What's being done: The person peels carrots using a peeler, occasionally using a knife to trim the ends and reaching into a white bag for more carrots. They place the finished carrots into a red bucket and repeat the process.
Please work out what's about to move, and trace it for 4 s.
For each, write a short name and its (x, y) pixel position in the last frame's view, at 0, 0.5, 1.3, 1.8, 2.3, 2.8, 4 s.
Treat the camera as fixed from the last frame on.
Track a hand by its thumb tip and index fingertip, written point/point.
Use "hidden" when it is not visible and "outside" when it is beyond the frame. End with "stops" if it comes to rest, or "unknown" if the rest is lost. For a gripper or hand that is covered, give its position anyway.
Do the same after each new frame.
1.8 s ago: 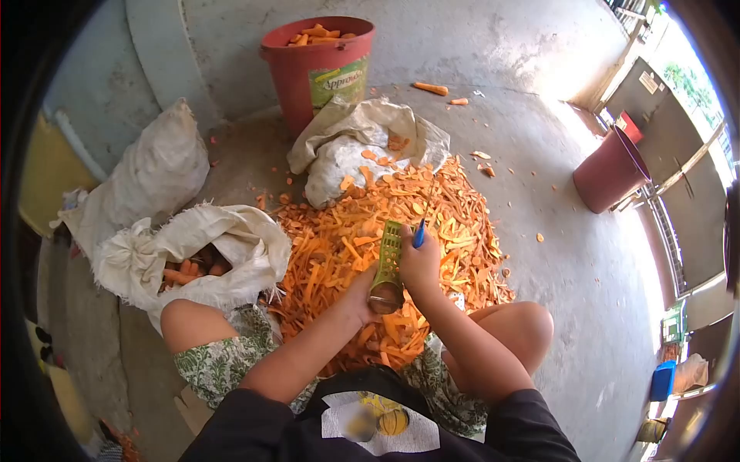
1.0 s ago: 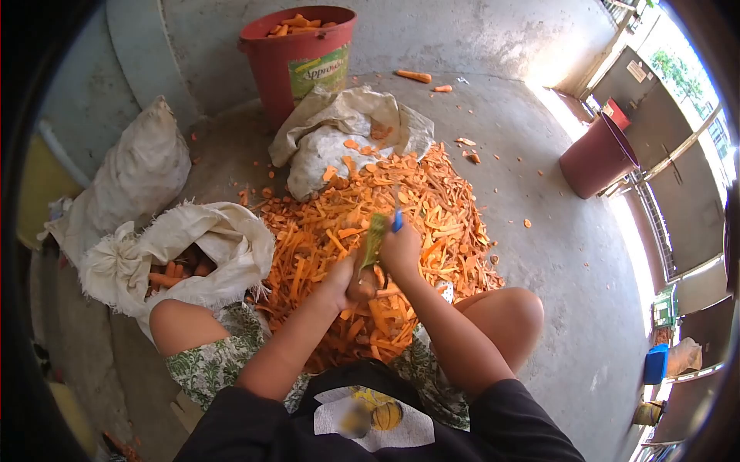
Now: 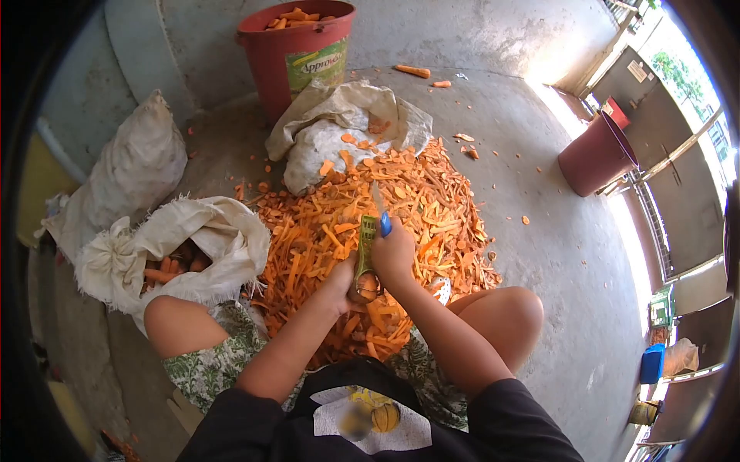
green peeler: (365, 255) (359, 252) (366, 252) (385, 229) (367, 254) (366, 253) (376, 242)
blue-handled knife: (384, 218) (374, 216) (388, 215) (422, 204) (388, 217) (393, 216) (408, 212)
right hand: (379, 222)/(385, 231) (372, 229)/(376, 231) (380, 218)/(385, 229) (405, 198)/(403, 210) (381, 220)/(385, 231) (381, 214)/(382, 230) (395, 207)/(393, 219)

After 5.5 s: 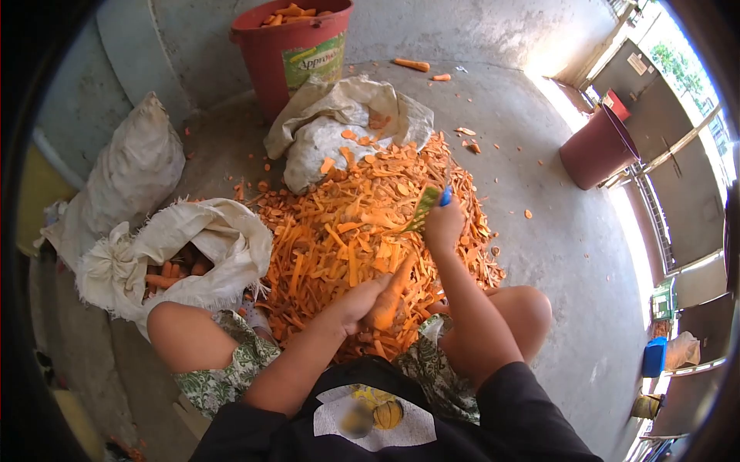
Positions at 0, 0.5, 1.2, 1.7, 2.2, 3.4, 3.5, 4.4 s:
green peeler: (421, 213) (397, 223) (405, 224) (369, 255) (390, 229) (374, 247) (365, 257) (430, 206)
blue-handled knife: (446, 193) (420, 204) (431, 197) (391, 217) (422, 202) (402, 211) (387, 217) (462, 188)
tapered carrot: (392, 295) (377, 291) (365, 270) (368, 284) (367, 282) (369, 284) (367, 287) (386, 287)
left hand: (385, 271)/(401, 288) (370, 263)/(386, 274) (356, 249)/(378, 259) (367, 256)/(380, 260) (365, 255)/(382, 267) (360, 255)/(379, 264) (362, 255)/(381, 261) (380, 265)/(396, 282)
right hand: (441, 194)/(440, 203) (416, 205)/(414, 214) (423, 196)/(425, 210) (381, 222)/(387, 231) (408, 196)/(406, 210) (388, 209)/(390, 225) (377, 218)/(381, 231) (452, 184)/(448, 196)

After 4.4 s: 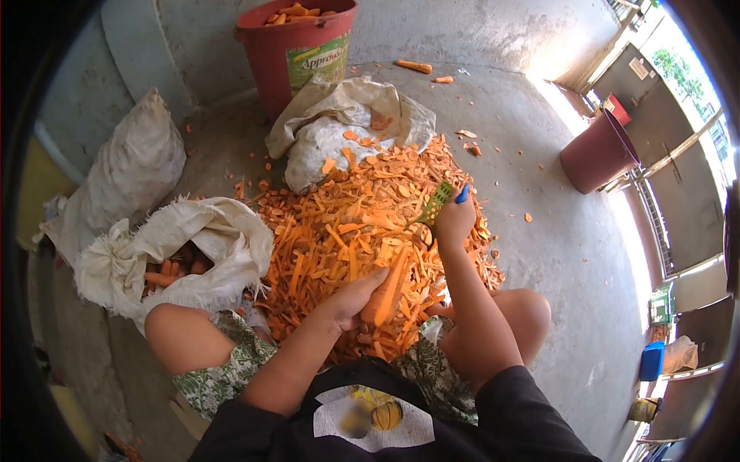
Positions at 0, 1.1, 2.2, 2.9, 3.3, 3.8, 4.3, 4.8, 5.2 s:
green peeler: (432, 208) (393, 227) (402, 269) (379, 274) (380, 288) (419, 235) (476, 225) (466, 220) (442, 222)
blue-handled knife: (465, 191) (420, 202) (391, 237) (367, 227) (358, 249) (425, 202) (497, 178) (487, 174) (454, 176)
tapered carrot: (387, 289) (373, 287) (361, 251) (345, 246) (338, 246) (351, 253) (323, 193) hidden hidden
left hand: (382, 266)/(398, 284) (372, 264)/(390, 271) (372, 257)/(366, 250) (355, 263)/(346, 240) (352, 255)/(344, 240) (361, 275)/(358, 254) (312, 218)/(320, 192) (232, 162)/(225, 162) (249, 265)/(242, 257)
right hand: (455, 187)/(450, 199) (411, 207)/(414, 210) (400, 251)/(405, 253) (365, 236)/(374, 239) (370, 259)/(376, 258) (422, 211)/(431, 222) (483, 179)/(488, 192) (469, 175)/(477, 191) (439, 179)/(450, 194)

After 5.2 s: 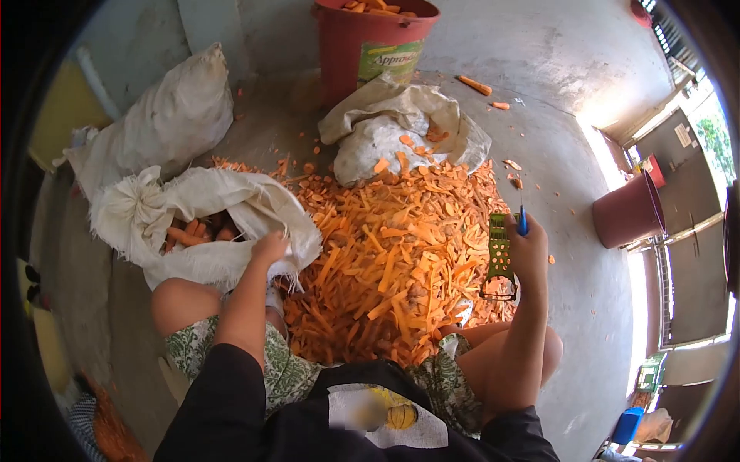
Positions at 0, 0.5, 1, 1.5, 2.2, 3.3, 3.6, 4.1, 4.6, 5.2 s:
green peeler: (499, 255) (463, 243) (441, 234) (448, 237) (467, 243) (443, 270) (427, 264) (412, 248) (419, 253) (421, 242)
blue-handled knife: (521, 216) (478, 207) (451, 199) (457, 203) (481, 204) (445, 232) (431, 230) (414, 218) (420, 223) (438, 202)
open white sack of carrots: (206, 226) (201, 225) (203, 225) (205, 226) (175, 232) (200, 226) (201, 221) stops
left hand: (282, 245)/(276, 235) (270, 226)/(270, 219) (244, 227)/(243, 219) (249, 229)/(244, 214) (219, 136)/(245, 128) (211, 218)/(217, 213) (201, 191)/(204, 171) (212, 205)/(203, 187) (214, 190)/(210, 196) (232, 171)/(251, 169)
right hand: (509, 215)/(513, 231) (466, 208)/(475, 219) (440, 201)/(450, 212) (448, 205)/(459, 214) (472, 206)/(479, 214) (441, 240)/(451, 241) (422, 236)/(432, 242) (408, 222)/(420, 228) (415, 229)/(426, 234) (419, 209)/(428, 224)

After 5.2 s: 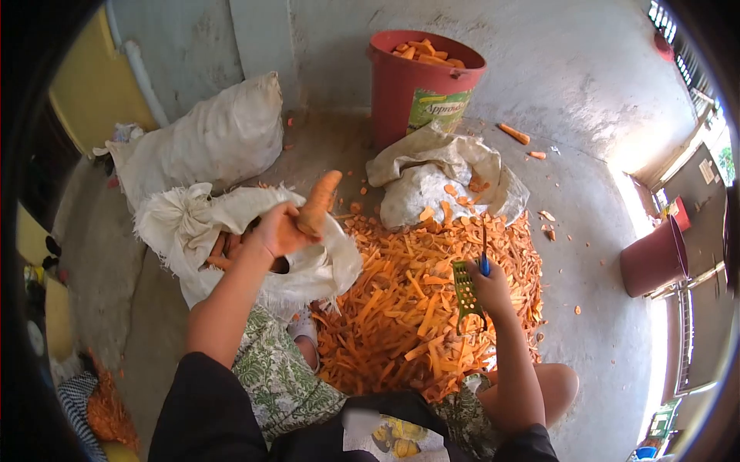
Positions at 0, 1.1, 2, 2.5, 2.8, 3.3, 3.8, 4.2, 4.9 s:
green peeler: (466, 295) (455, 327) (518, 285) (450, 326) (507, 286) (449, 321) (492, 292) (486, 288) (466, 297)
blue-handled knife: (484, 259) (491, 295) (547, 278) (484, 301) (533, 280) (479, 295) (531, 281) (517, 276) (497, 276)
large long carrot: (318, 204) (446, 349) (462, 361) (440, 350) (460, 364) (438, 344) (440, 325) (454, 347) (442, 346)
left hand: (295, 209)/(315, 209) (448, 319)/(465, 332) (456, 341)/(462, 357) (446, 315)/(461, 327) (457, 343)/(463, 363) (433, 310)/(452, 320) (434, 310)/(451, 327) (448, 330)/(460, 347) (445, 323)/(455, 337)
right hand: (468, 264)/(474, 278) (485, 293)/(481, 305) (545, 274)/(538, 279) (472, 301)/(474, 309) (530, 274)/(521, 284) (468, 294)/(468, 301) (520, 271)/(508, 284) (510, 273)/(505, 282) (491, 277)/(488, 283)

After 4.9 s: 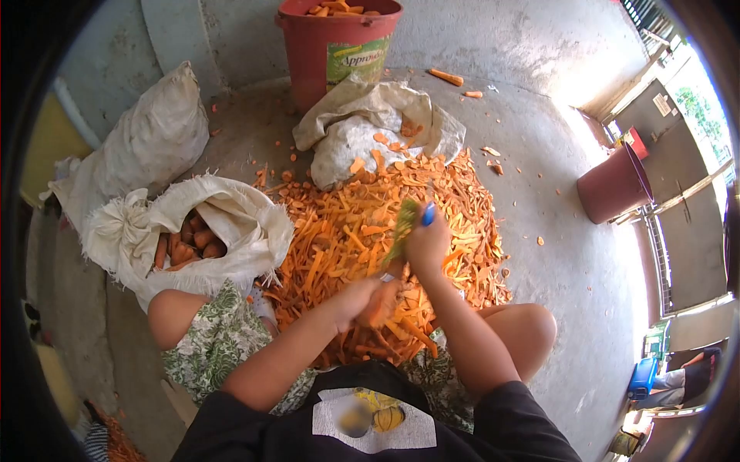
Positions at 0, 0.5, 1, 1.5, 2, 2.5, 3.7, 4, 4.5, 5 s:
green peeler: (399, 237) (376, 259) (449, 211) (411, 233) (405, 239) (443, 219) (419, 229) (380, 265) (385, 260) (432, 224)
blue-handled knife: (429, 209) (409, 226) (485, 202) (439, 209) (441, 214) (468, 200) (455, 211) (413, 230) (411, 230) (464, 204)
large long carrot: (383, 295) (372, 286) (387, 281) (389, 294) (378, 289) (402, 309) (383, 288) (377, 294) (380, 302) (374, 277)
left hand: (379, 269)/(395, 282) (369, 253)/(389, 267) (382, 266)/(394, 283) (382, 278)/(400, 295) (367, 267)/(391, 280) (393, 294)/(408, 309) (372, 274)/(393, 284) (366, 262)/(387, 273) (374, 272)/(394, 281) (376, 270)/(379, 270)
right hand: (422, 211)/(421, 218) (398, 219)/(397, 235) (478, 196)/(471, 206) (432, 213)/(436, 221) (430, 206)/(425, 224) (462, 207)/(466, 211) (444, 204)/(436, 218) (399, 226)/(399, 244) (402, 236)/(408, 240) (457, 197)/(452, 208)

